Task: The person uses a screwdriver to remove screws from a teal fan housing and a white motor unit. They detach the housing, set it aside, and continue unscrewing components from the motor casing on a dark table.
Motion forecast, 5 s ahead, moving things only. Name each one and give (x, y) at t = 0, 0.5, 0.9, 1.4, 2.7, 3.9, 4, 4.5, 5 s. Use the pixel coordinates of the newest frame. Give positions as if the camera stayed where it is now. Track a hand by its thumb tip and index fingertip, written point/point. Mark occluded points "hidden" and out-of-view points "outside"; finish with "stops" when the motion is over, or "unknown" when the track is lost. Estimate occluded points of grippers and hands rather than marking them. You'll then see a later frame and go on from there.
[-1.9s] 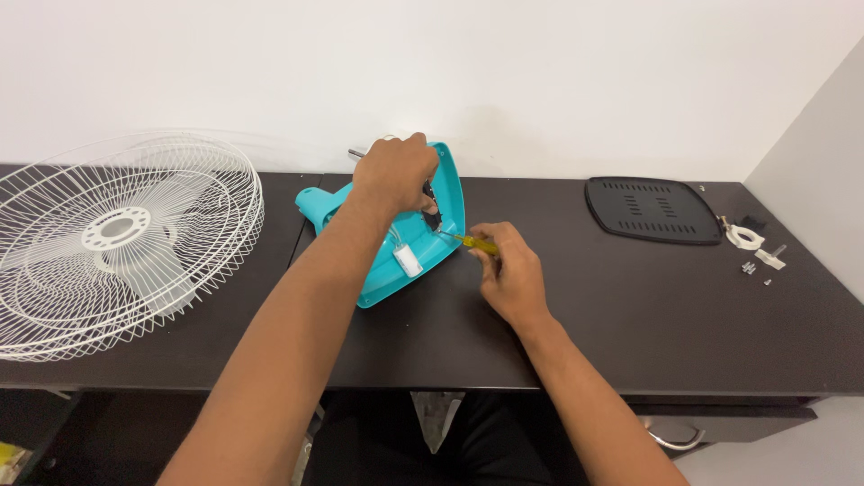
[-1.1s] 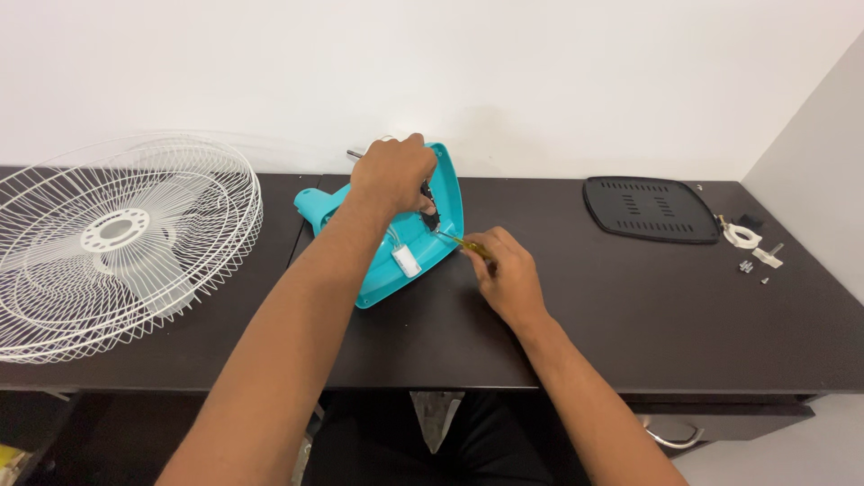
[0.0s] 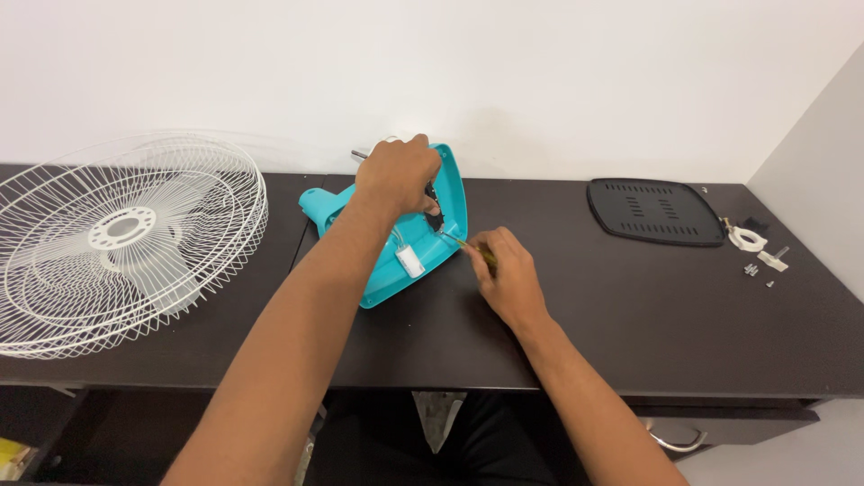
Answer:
yellow-handled screwdriver: (470, 247) (469, 250) (472, 251) (473, 248) (472, 247) (460, 257) (455, 243) (451, 246) (450, 248)
right hand: (466, 249)/(476, 243) (468, 257)/(465, 251) (471, 255)/(467, 246) (471, 243)/(483, 238) (470, 247)/(474, 243) (449, 242)/(461, 235) (451, 240)/(461, 227) (441, 238)/(452, 236) (443, 238)/(451, 233)

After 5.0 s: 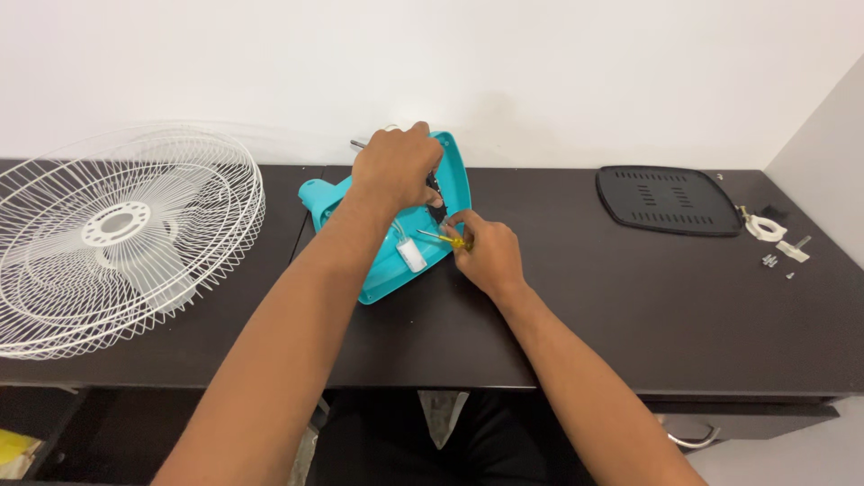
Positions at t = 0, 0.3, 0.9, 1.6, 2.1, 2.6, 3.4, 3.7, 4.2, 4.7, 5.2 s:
teal fan base housing: (405, 224) (406, 225) (406, 226) (407, 226) (404, 226) (403, 225) (385, 225) stops
yellow-handled screwdriver: (451, 240) (452, 239) (453, 242) (456, 237) (465, 229) (483, 221) (500, 214) (501, 216) (499, 222) (505, 227) (502, 235)
left hand: (433, 210)/(421, 180) (435, 210)/(423, 177) (433, 210)/(421, 179) (433, 214)/(419, 181) (443, 211)/(417, 184) (447, 192)/(428, 172) (476, 227)/(473, 182) (477, 239)/(458, 189) (474, 229)/(462, 192) (476, 225)/(472, 209) (473, 228)/(473, 206)
right hand: (444, 230)/(452, 225) (445, 232)/(453, 225) (445, 234)/(453, 229) (452, 236)/(454, 224) (462, 230)/(463, 217) (468, 212)/(466, 218) (484, 207)/(480, 219) (483, 207)/(475, 217) (479, 212)/(475, 226) (484, 216)/(487, 239) (483, 223)/(484, 204)

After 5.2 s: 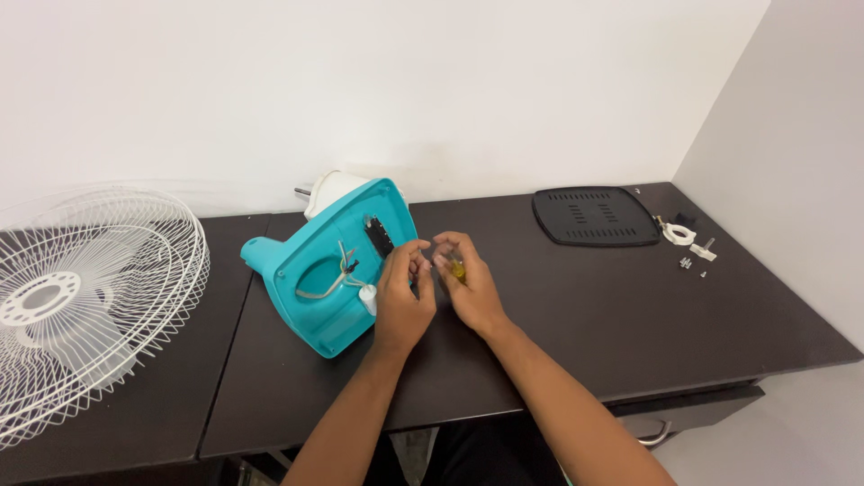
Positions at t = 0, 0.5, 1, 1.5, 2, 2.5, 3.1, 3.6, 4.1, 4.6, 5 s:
yellow-handled screwdriver: (456, 267) (542, 267) (678, 263) (801, 258) (787, 254) (787, 254) (762, 250) (757, 251) (733, 237) (511, 232) (467, 243)
left hand: (427, 264)/(425, 243) (458, 288)/(459, 279) (551, 291)/(551, 286) (676, 271)/(681, 269) (710, 269)/(706, 254) (699, 267)/(697, 251) (699, 277)/(697, 264) (671, 263)/(672, 260) (542, 277)/(547, 277) (485, 262)/(489, 244) (453, 175)/(446, 153)
right hand: (437, 257)/(436, 240) (524, 258)/(515, 262) (654, 256)/(641, 258) (768, 251)/(757, 250) (754, 249)/(742, 249) (758, 246)/(747, 247) (752, 248)/(743, 251) (755, 247)/(745, 253) (730, 229)/(729, 233) (499, 220)/(493, 231) (454, 235)/(450, 242)

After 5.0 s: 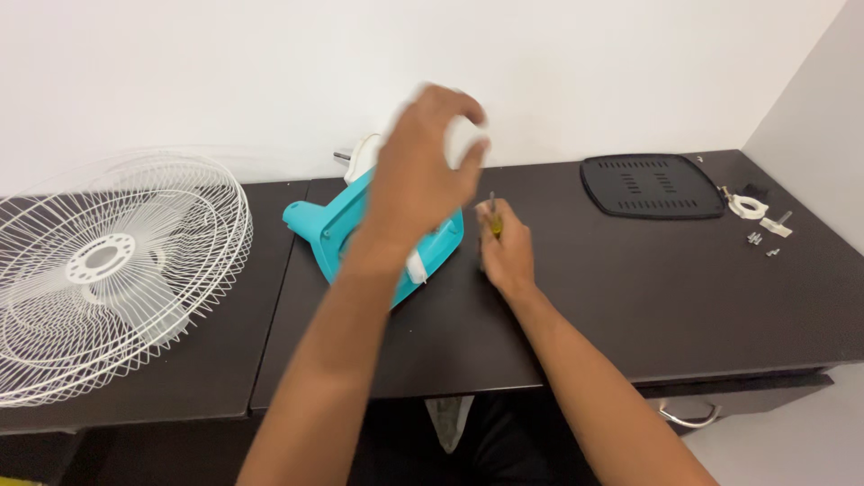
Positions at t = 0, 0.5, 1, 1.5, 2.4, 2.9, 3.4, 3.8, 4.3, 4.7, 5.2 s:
teal fan base housing: (354, 227) (384, 235) (390, 231) (390, 231) (392, 229) (393, 228) stops
yellow-handled screwdriver: (495, 219) (484, 226) (465, 235) (459, 240) (452, 248) (456, 250) (474, 234) (500, 222) (536, 224) (629, 223) (636, 228)
black push-button switch assembly: (402, 215) (402, 215) (402, 215) (418, 212) (421, 202) (420, 205) (423, 206) (445, 200) (502, 216) (601, 231) (611, 227)
left hand: (480, 145)/(472, 121) (321, 190)/(331, 200) (343, 222)/(330, 212) (344, 222)/(332, 214) (338, 216)/(335, 214) (339, 215)/(335, 214) (339, 217)/(335, 212) (345, 223)/(338, 215) (340, 216)/(336, 213) stops
right hand: (482, 209)/(478, 218) (466, 216)/(462, 223) (443, 232)/(445, 217) (437, 240)/(437, 217) (446, 246)/(422, 223) (441, 246)/(422, 222) (445, 235)/(429, 220) (462, 218)/(456, 209) (529, 224)/(519, 204) (626, 241)/(616, 223) (634, 244)/(624, 237)

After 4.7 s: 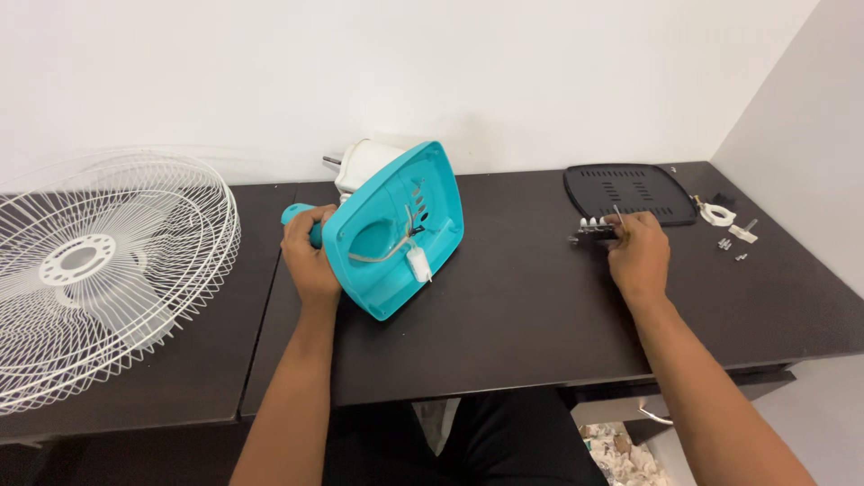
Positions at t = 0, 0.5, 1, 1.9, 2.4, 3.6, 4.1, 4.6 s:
teal fan base housing: (391, 229) (390, 231) (389, 229) (390, 228) (433, 220) (532, 194) (562, 180) (564, 172)
yellow-handled screwdriver: (620, 221) (625, 227) (605, 230) (575, 230) (501, 297) (576, 243) (593, 226) (591, 217)
black push-button switch assembly: (595, 229) (604, 226) (597, 228) (650, 223) stops
white fan motor unit: (367, 161) (367, 161) (367, 161) (367, 161) (367, 161) (367, 161) (367, 161) (406, 163)
left hand: (335, 213)/(335, 213) (335, 213)/(334, 213) (333, 214)/(331, 212) (337, 212)/(334, 216) (413, 232)/(398, 210) (384, 237)/(374, 218) (369, 226)/(344, 195) (352, 187)/(339, 175)
right hand: (616, 240)/(607, 221) (623, 242)/(614, 235) (609, 237)/(594, 220) (586, 241)/(576, 219) (477, 284)/(482, 261) (557, 233)/(585, 222) (579, 225)/(610, 221) (580, 216)/(608, 219)

